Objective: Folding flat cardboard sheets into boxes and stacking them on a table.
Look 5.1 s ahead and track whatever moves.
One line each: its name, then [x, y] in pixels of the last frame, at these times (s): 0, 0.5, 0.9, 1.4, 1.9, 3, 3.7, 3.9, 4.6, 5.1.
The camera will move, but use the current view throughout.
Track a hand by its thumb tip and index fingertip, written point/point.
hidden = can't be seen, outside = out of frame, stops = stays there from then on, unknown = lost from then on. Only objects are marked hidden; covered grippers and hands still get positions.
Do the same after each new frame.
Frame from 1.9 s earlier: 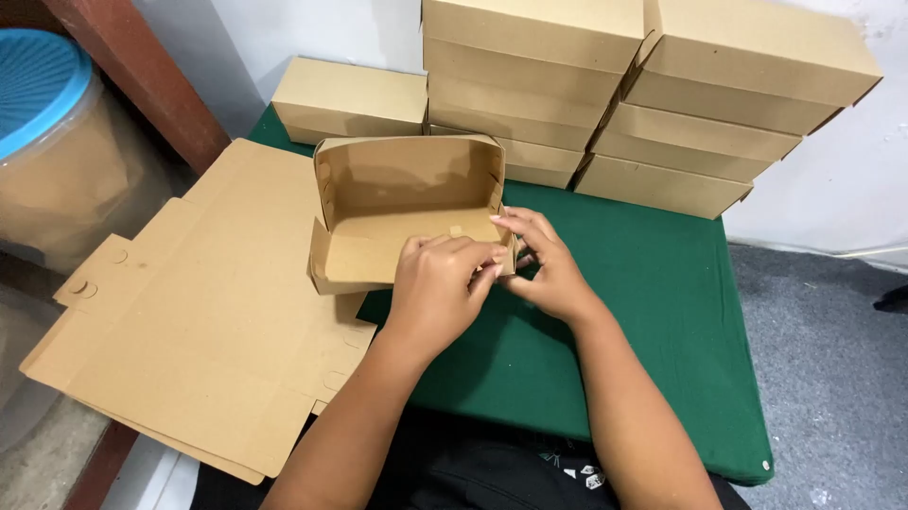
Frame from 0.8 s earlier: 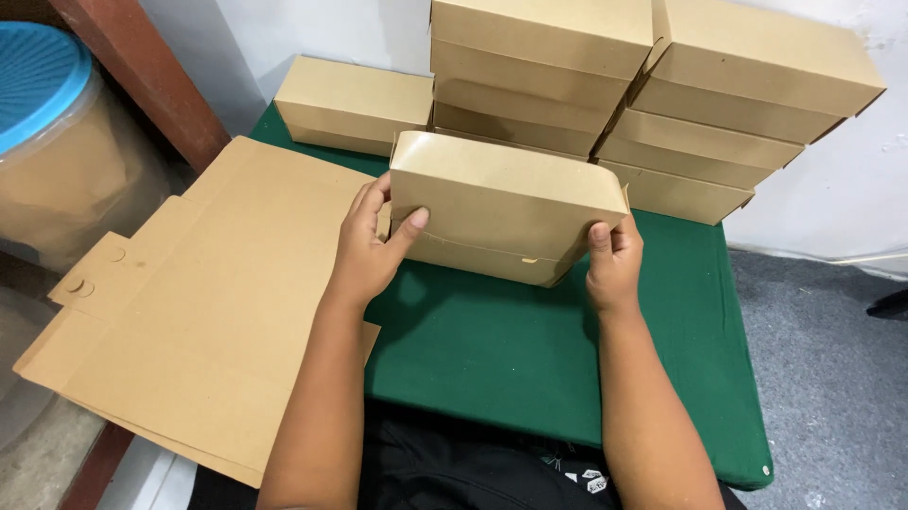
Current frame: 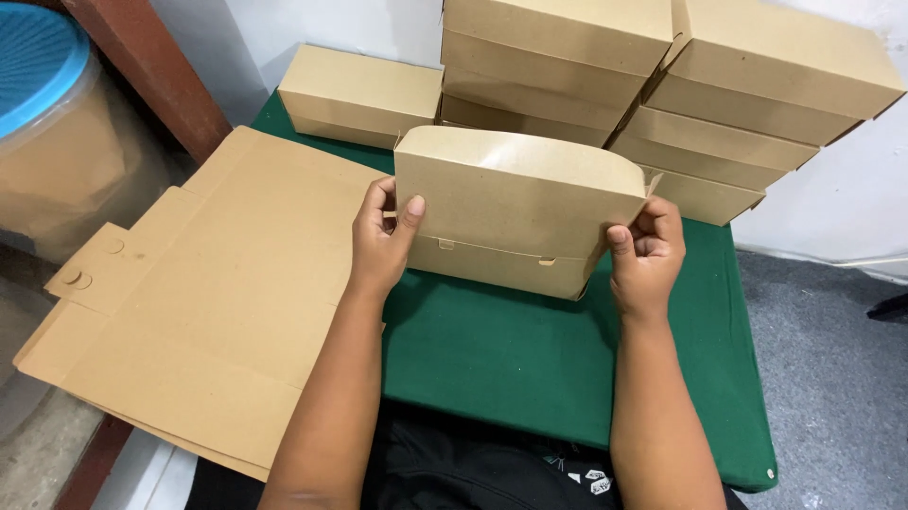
brown cardboard box: [514, 211] [499, 216] [497, 223] [512, 220] [516, 218] [517, 216] [494, 238] [490, 259] [501, 266] [535, 262]
left hand: [424, 197]/[416, 186] [424, 199]/[403, 190] [420, 200]/[408, 181] [443, 216]/[422, 164] [464, 240]/[437, 171] [455, 237]/[442, 178] [435, 212]/[429, 194] [447, 228]/[460, 203] [423, 205]/[431, 181] [408, 233]/[417, 169]
right hand: [619, 225]/[631, 206] [593, 214]/[589, 222] [590, 212]/[593, 188] [606, 217]/[614, 183] [609, 217]/[612, 186] [608, 217]/[611, 189] [553, 249]/[535, 236] [570, 233]/[560, 233] [580, 237]/[618, 176] [632, 219]/[637, 200]

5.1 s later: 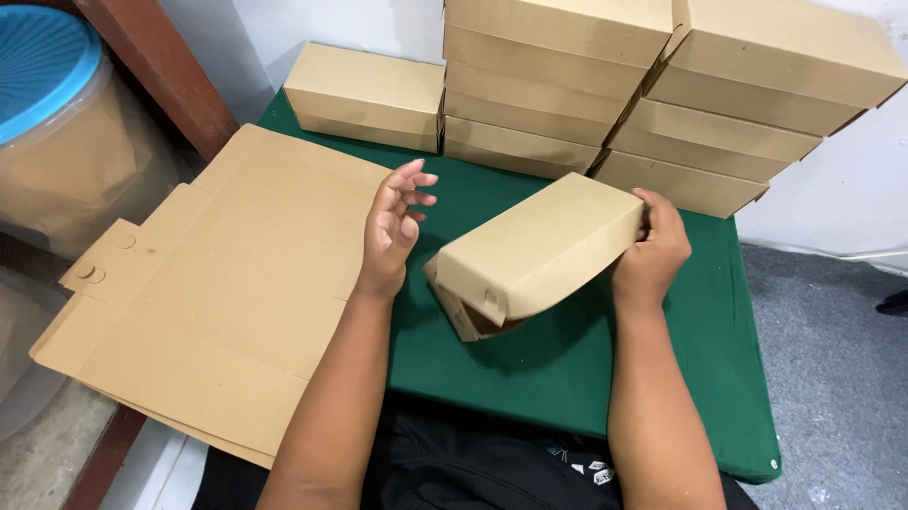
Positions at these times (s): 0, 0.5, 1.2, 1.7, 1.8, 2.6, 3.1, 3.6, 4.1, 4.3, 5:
brown cardboard box: [536, 255] [530, 193] [513, 212] [519, 211] [525, 209] [522, 204] [513, 205] stops
left hand: [409, 225]/[418, 163] [459, 219]/[439, 179] [415, 202]/[415, 187] [408, 204]/[404, 183] [414, 208]/[404, 182] [446, 220]/[415, 198] [440, 207]/[416, 198] [428, 208]/[408, 205] [413, 215]/[402, 163] [419, 194]/[421, 174] [417, 194]/[422, 163]
right hand: [632, 211]/[637, 192] [627, 235]/[628, 188] [601, 236]/[595, 193] [606, 234]/[607, 189] [608, 231]/[613, 181] [587, 252]/[608, 204] [575, 253]/[593, 206] [575, 265]/[581, 215] [575, 269]/[581, 219] [582, 250]/[581, 223] [578, 243]/[581, 204]

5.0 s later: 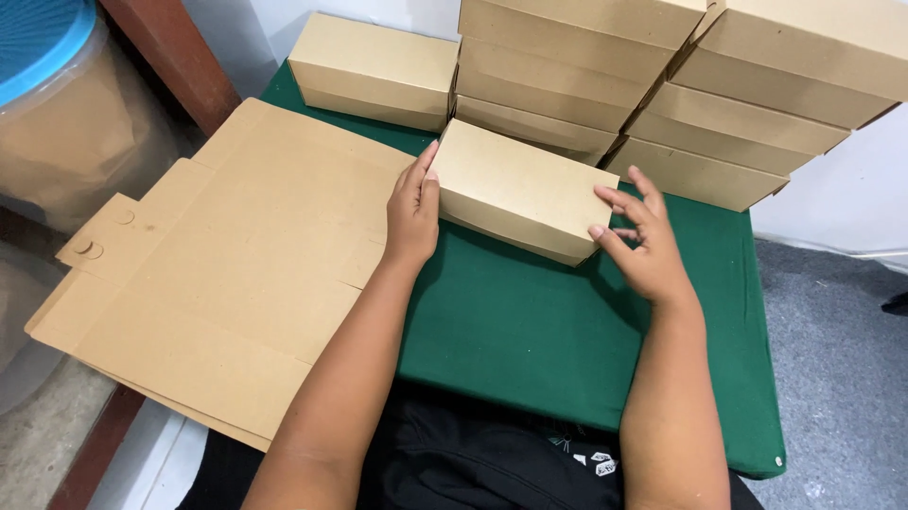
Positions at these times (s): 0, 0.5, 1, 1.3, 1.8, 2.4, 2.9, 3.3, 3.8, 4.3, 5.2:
brown cardboard box: [522, 190] [540, 180] [547, 176] [544, 177] [534, 179] [532, 191] [535, 192] [537, 190] [540, 193] [539, 195] [535, 203]
left hand: [429, 174]/[434, 142] [459, 183]/[451, 157] [468, 187]/[459, 171] [468, 187]/[459, 173] [431, 179]/[442, 178] [494, 214]/[493, 176] [462, 204]/[469, 170] [435, 192]/[441, 155] [459, 186]/[452, 147] [460, 201]/[442, 137] [473, 186]/[457, 141]
right hand: [594, 231]/[599, 191] [585, 221]/[616, 170] [554, 224]/[579, 181] [554, 225]/[576, 183] [546, 236]/[554, 197] [563, 233]/[569, 194] [586, 237]/[600, 185] [623, 235]/[642, 181] [619, 204]/[635, 170] [612, 223]/[648, 164] [605, 217]/[607, 221]

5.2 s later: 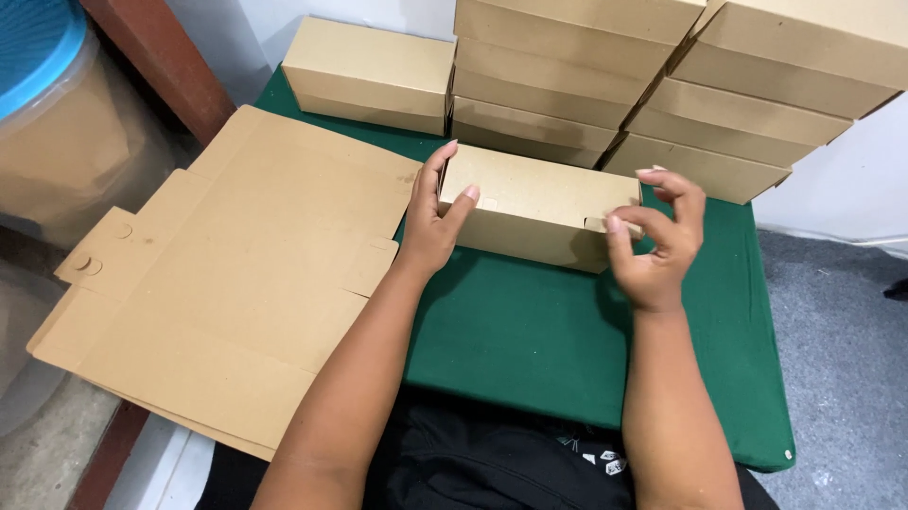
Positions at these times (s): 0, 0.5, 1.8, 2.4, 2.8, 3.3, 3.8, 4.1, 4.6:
brown cardboard box: [538, 205] [536, 203] [541, 240] [540, 231] [547, 233] [548, 222] [555, 223] stops
left hand: [474, 190]/[456, 145] [475, 189]/[454, 145] [415, 186]/[472, 170] [439, 218]/[441, 138] [492, 228]/[451, 145] [450, 172]/[457, 171] [519, 252]/[494, 164] [520, 258]/[514, 190] [513, 238]/[502, 182]
right hand: [609, 218]/[611, 221] [607, 215]/[597, 225] [670, 199]/[612, 210] [698, 188]/[652, 185] [657, 194]/[624, 194] [679, 194]/[663, 171] [657, 212]/[661, 155] [591, 273]/[610, 185] [597, 276]/[611, 188]

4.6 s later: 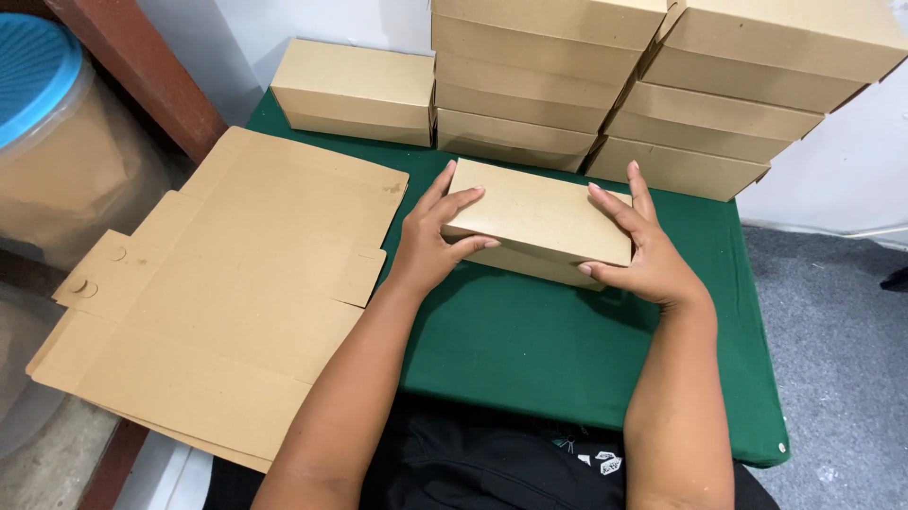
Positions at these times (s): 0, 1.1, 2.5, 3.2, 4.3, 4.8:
brown cardboard box: [538, 222] [525, 192] [530, 238] [525, 222] [539, 216] [538, 196]
left hand: [496, 244]/[482, 190] [438, 195]/[428, 162] [412, 185]/[413, 159] [455, 197]/[441, 188] [494, 258]/[437, 149] [456, 210]/[406, 153]
right hand: [580, 278]/[589, 191] [612, 202]/[623, 172] [633, 198]/[630, 171] [610, 212]/[601, 210] [617, 237]/[626, 170] [627, 201]/[659, 158]

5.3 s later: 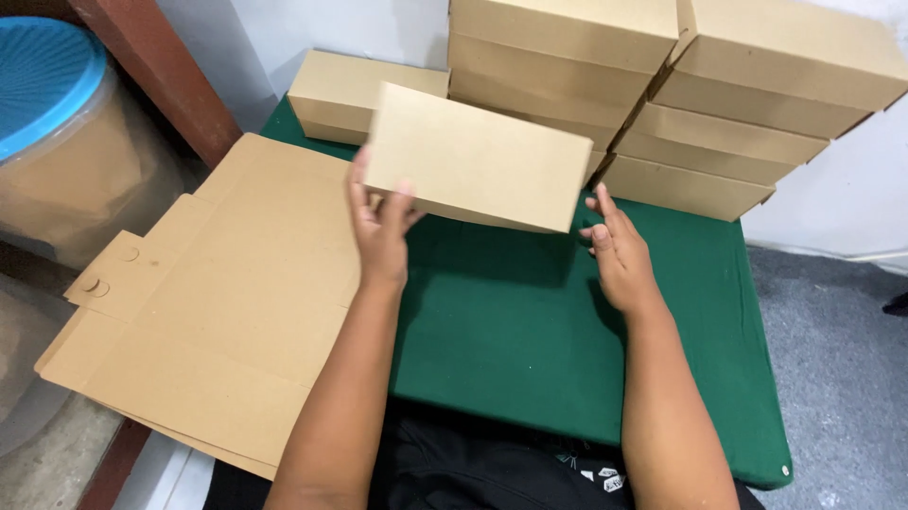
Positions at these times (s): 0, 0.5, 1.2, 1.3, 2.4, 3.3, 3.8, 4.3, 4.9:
brown cardboard box: [478, 160] [294, 64] [346, 43] [348, 57] stops
flat die-cut cardboard sheet: [231, 297] [231, 297] [231, 297] [231, 297] [244, 294] [443, 325] [463, 290] [486, 326] [532, 330]
left hand: [407, 183]/[364, 151] [224, 79]/[191, 108] [339, 71]/[269, 61] [345, 79]/[276, 65] [344, 254]/[347, 264] [399, 284]/[388, 244] [344, 230]/[344, 219] [407, 270]/[385, 233] [393, 277]/[372, 228]
right hand: [601, 226]/[601, 189] [586, 198]/[579, 178] [544, 102]/[561, 27] [545, 103]/[559, 29] [439, 293]/[439, 260] [524, 273]/[521, 266] [601, 213]/[576, 218] [539, 269]/[567, 216] [523, 312]/[524, 270]

